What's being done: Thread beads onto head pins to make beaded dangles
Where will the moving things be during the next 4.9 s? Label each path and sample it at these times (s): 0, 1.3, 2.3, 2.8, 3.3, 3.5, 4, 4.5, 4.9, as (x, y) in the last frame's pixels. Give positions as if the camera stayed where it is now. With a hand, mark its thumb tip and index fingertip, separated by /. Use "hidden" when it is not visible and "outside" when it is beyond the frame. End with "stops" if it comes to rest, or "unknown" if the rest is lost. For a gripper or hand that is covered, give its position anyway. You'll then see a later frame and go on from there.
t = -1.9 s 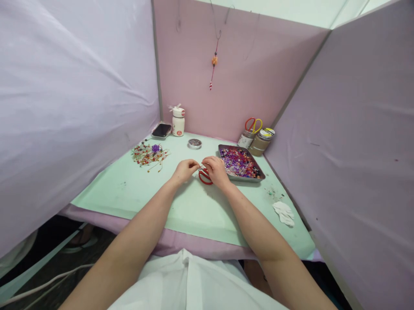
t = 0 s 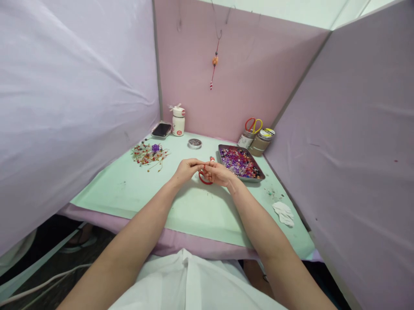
thin red beading cord: (204, 164) (203, 163) (196, 163) (195, 165) (193, 163) (192, 163) (195, 169) (196, 168) (198, 166)
left hand: (205, 166)/(206, 165) (203, 163)/(204, 162) (198, 157)/(197, 158) (199, 161)/(199, 163) (197, 157)/(194, 162) (197, 158)/(194, 161) (197, 158)/(197, 159) (199, 161)/(199, 161) (200, 163)/(201, 163)
right hand: (205, 167)/(204, 166) (204, 163)/(205, 167) (245, 160)/(242, 157) (196, 170)/(190, 168) (177, 195)/(172, 197) (169, 215)/(165, 218) (199, 168)/(200, 173) (199, 166)/(201, 171) (199, 163)/(201, 162)

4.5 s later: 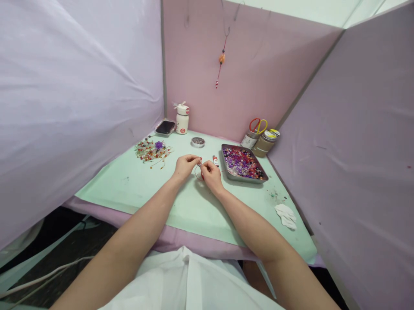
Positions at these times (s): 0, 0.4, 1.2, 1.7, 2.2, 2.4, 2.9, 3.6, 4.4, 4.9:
thin red beading cord: (199, 166) (200, 165) (209, 163) (213, 165) (209, 161) (208, 162) (204, 163) stops
left hand: (201, 159)/(202, 159) (203, 161)/(204, 161) (208, 168)/(208, 169) (211, 171)/(210, 172) (208, 162)/(208, 162) (207, 161)/(206, 162) (206, 163)/(206, 163) (202, 158)/(201, 159) (206, 161)/(204, 162) (203, 159)/(202, 160)
right hand: (202, 164)/(203, 170) (202, 162)/(204, 160) (227, 149)/(228, 152) (228, 150)/(227, 150) (213, 159)/(210, 156) (215, 158)/(213, 154) (205, 161)/(206, 162) (205, 162)/(207, 163) (205, 162)/(206, 164) (213, 158)/(213, 161)

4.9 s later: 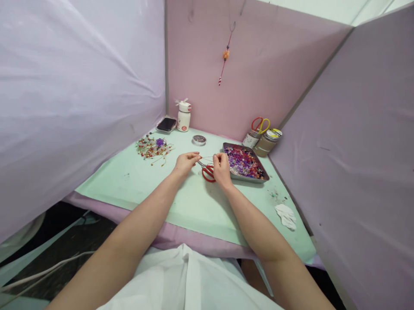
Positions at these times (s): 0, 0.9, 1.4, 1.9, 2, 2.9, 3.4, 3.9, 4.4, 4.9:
right hand: (215, 156)/(215, 160) (215, 155)/(216, 159) (214, 156)/(214, 159) (210, 158)/(214, 157) (206, 161)/(210, 159) (207, 159)/(205, 161) (205, 161)/(207, 161) (205, 161)/(207, 164) (206, 161)/(208, 161) (208, 158)/(209, 159)

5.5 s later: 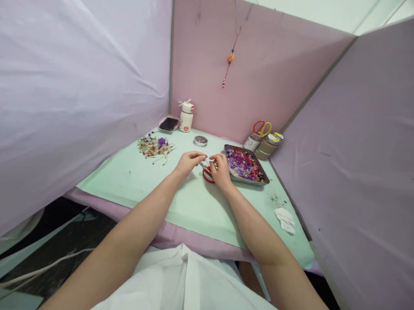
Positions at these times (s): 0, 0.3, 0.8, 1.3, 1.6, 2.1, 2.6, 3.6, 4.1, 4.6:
thin red beading cord: (207, 160) (203, 163) (199, 166) (199, 174) (197, 172) (198, 170) (201, 170) (203, 168) (204, 168) (206, 166)
left hand: (207, 157)/(207, 156) (206, 159)/(206, 159) (206, 160)/(205, 162) (202, 158)/(200, 161) (201, 158)/(199, 160) (202, 156)/(203, 155) (208, 158)/(208, 158) (208, 158)/(208, 158) (209, 160)/(210, 160) (209, 161)/(210, 161)
right hand: (212, 162)/(209, 160) (206, 166)/(200, 163) (200, 169)/(198, 170) (210, 168)/(211, 167) (217, 167)/(216, 165) (203, 170)/(206, 176) (204, 173)/(211, 173) (207, 161)/(212, 167) (208, 159)/(212, 162) (221, 151)/(222, 154)

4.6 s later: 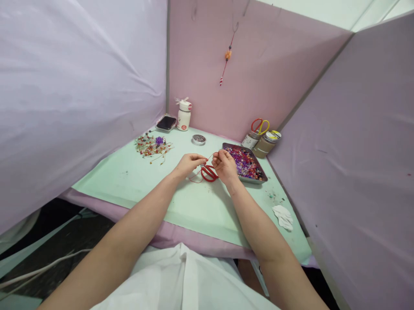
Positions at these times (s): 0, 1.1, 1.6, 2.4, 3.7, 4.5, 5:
thin red beading cord: (204, 165) (207, 174) (206, 169) (203, 167) (201, 166) (203, 166) (203, 163)
left hand: (207, 160)/(208, 160) (212, 169)/(212, 170) (210, 161)/(209, 161) (207, 160)/(208, 158) (201, 157)/(203, 154) (208, 160)/(206, 160) (206, 159)/(205, 159)
right hand: (219, 150)/(220, 153) (230, 149)/(230, 150) (217, 157)/(217, 155) unknown

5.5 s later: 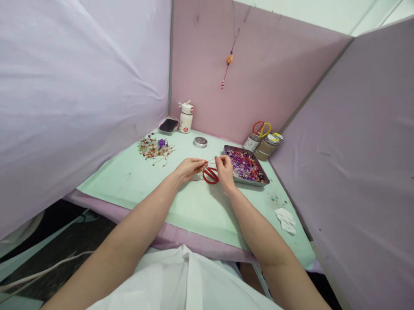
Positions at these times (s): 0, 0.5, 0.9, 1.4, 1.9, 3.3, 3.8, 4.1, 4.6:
thin red beading cord: (207, 164) (206, 165) (200, 167) (202, 167) (207, 167) (204, 173) (204, 173) stops

